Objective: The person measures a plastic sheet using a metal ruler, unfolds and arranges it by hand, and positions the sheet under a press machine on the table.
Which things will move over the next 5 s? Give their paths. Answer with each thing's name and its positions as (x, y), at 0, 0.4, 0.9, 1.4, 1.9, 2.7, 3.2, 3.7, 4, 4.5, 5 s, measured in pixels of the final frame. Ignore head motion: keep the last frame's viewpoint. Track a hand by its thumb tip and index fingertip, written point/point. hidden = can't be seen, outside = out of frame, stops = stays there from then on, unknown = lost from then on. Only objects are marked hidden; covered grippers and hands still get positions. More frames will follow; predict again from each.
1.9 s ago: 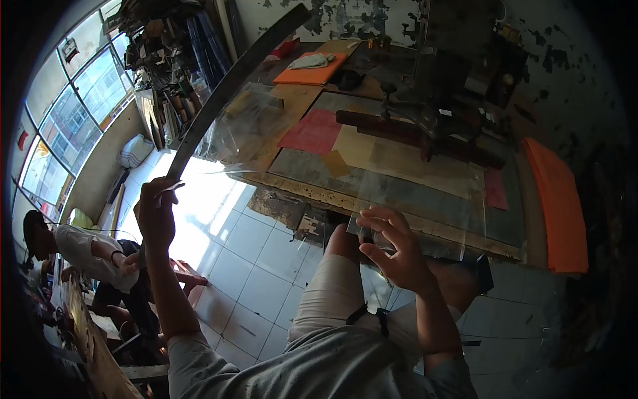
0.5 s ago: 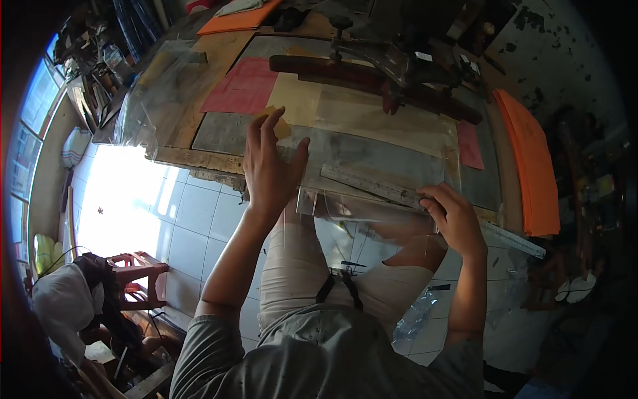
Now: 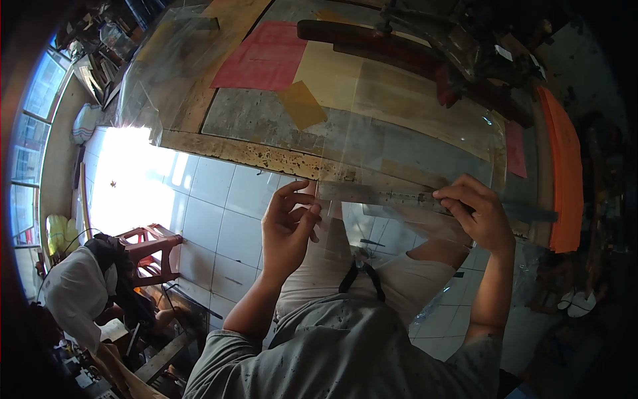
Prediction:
long metal ruler: (439, 199) (427, 201) (426, 202) (426, 203) (435, 209) (439, 208) (438, 212) stops
left hand: (316, 206)/(306, 186) (315, 198)/(317, 192) (320, 190)/(327, 194) (318, 187)/(326, 197) (315, 183)/(318, 201) (272, 172)/(279, 185) (271, 171)/(279, 179) stops
right hand: (444, 204)/(439, 195) (442, 205)/(435, 195) (439, 209)/(432, 198) (434, 212)/(430, 199) (457, 233)/(464, 199) (467, 228)/(467, 208) (463, 240)/(464, 214) (465, 234)/(467, 215) (467, 234)/(465, 216) (464, 235)/(462, 215) (458, 234)/(465, 214)

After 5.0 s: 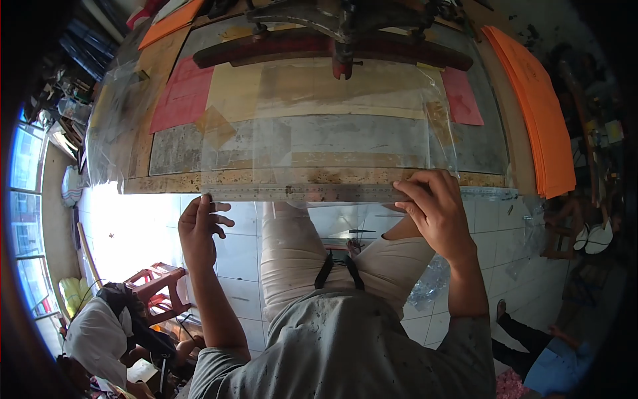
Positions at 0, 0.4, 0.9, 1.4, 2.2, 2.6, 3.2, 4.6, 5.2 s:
long metal ruler: (371, 193) (377, 191) (416, 195) (373, 214) (357, 203) (360, 207) (371, 205) stops
left hand: (204, 196)/(215, 197) (179, 216)/(185, 207) (287, 235)/(304, 228) (246, 219)/(257, 215) (233, 198)/(245, 197) (230, 196)/(243, 200) (217, 195)/(228, 200) stops
right hand: (401, 208)/(399, 185) (443, 227)/(447, 204) (447, 226)/(446, 208) (420, 239)/(415, 222) (425, 224)/(420, 207) (422, 225)/(416, 208) (417, 224)/(419, 211) (407, 211)/(389, 219) (404, 214)/(389, 224)

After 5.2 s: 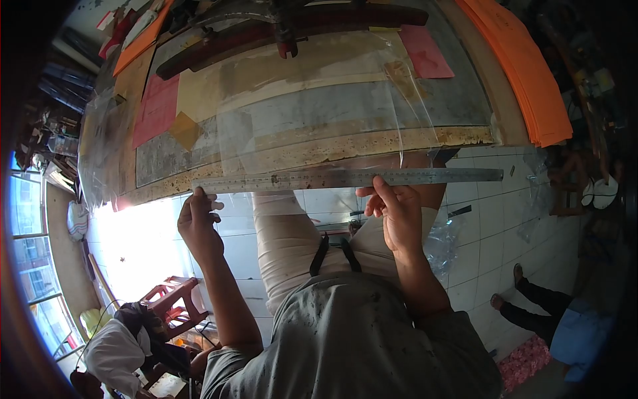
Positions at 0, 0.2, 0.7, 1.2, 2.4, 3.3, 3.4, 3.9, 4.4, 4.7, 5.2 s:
long metal ruler: (347, 179) (347, 178) (347, 178) (345, 181) (339, 181) (319, 180) (313, 180) (307, 181) (325, 184) (337, 184) (343, 183)
right hand: (379, 180)/(366, 193) (378, 178)/(365, 192) (379, 179)/(367, 192) (370, 185)/(365, 184) (371, 181)/(366, 174) (378, 178)/(377, 169) (380, 177)/(374, 175) (383, 177)/(376, 179) (374, 179)/(372, 170) (372, 182)/(369, 173) (371, 181)/(367, 171)

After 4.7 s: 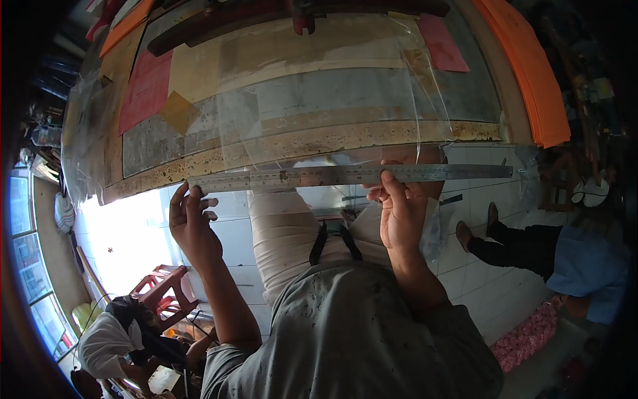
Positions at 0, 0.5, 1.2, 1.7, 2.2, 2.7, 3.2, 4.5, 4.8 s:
long metal ruler: (351, 175) (357, 173) (359, 173) (358, 172) (360, 172) (369, 169) (362, 170) (355, 171) (356, 173)

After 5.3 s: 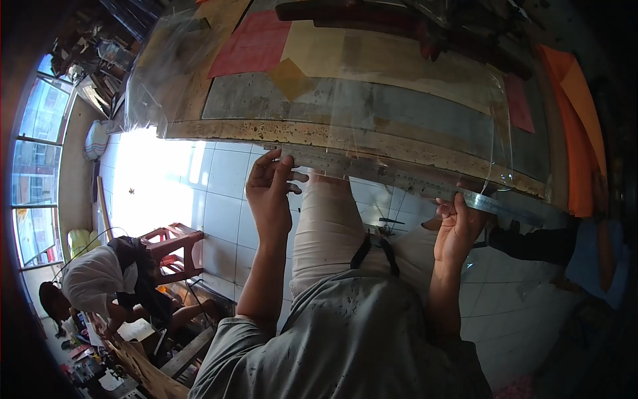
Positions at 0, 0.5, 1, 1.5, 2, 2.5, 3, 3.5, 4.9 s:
long metal ruler: (424, 186) (432, 189) (431, 190) (435, 189) (452, 211) (453, 260) (233, 153) (158, 280) (166, 289)
clear plastic sheet: hidden hidden hidden hidden (174, 68) (161, 95) (258, 230) (152, 265) (142, 270)
left hand: (287, 159)/(283, 152) (282, 156)/(280, 151) (280, 157)/(277, 150) (277, 153)/(269, 144) (207, 57)/(203, 51) (178, 120)/(186, 106) (237, 277)/(241, 249) (146, 274)/(148, 269) (140, 281)/(141, 279)
right hand: (462, 197)/(459, 184) (459, 196)/(456, 185) (456, 196)/(454, 185) (454, 197)/(451, 185) (480, 226)/(479, 212) (437, 262)/(437, 248) (266, 267)/(265, 253) (250, 277)/(243, 259) (373, 199)/(371, 193)

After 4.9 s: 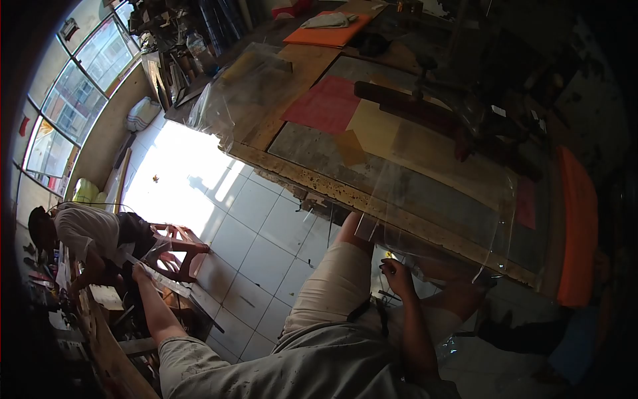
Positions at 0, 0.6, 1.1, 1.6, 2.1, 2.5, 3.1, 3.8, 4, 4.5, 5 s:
long metal ruler: (159, 279) (143, 278) (145, 276) (123, 283) hidden hidden hidden hidden hidden hidden hidden
clear folded plastic sheet: (439, 214) (439, 214) (439, 214) (439, 214) (439, 214) (439, 214) (434, 240) (395, 265) (401, 263) (395, 295) (392, 284)
left hand: (138, 260)/(139, 258) (129, 268)/(132, 267) (119, 267)/(121, 268) (108, 271)/(111, 276) (123, 250)/(104, 248) (350, 215)/(351, 188) (369, 236)/(365, 208) (339, 218)/(343, 217) (333, 223)/(347, 218) (333, 274)/(331, 273) (333, 265)/(333, 264)
right hand: (383, 267)/(383, 261) (381, 269)/(382, 263) (381, 270)/(382, 263) (381, 272)/(382, 265) (394, 312)/(391, 306) (502, 247)/(515, 233) (494, 281)/(496, 268) (474, 293)/(472, 282) (471, 296)/(472, 282) (462, 304)/(463, 292) (458, 301)/(469, 288)

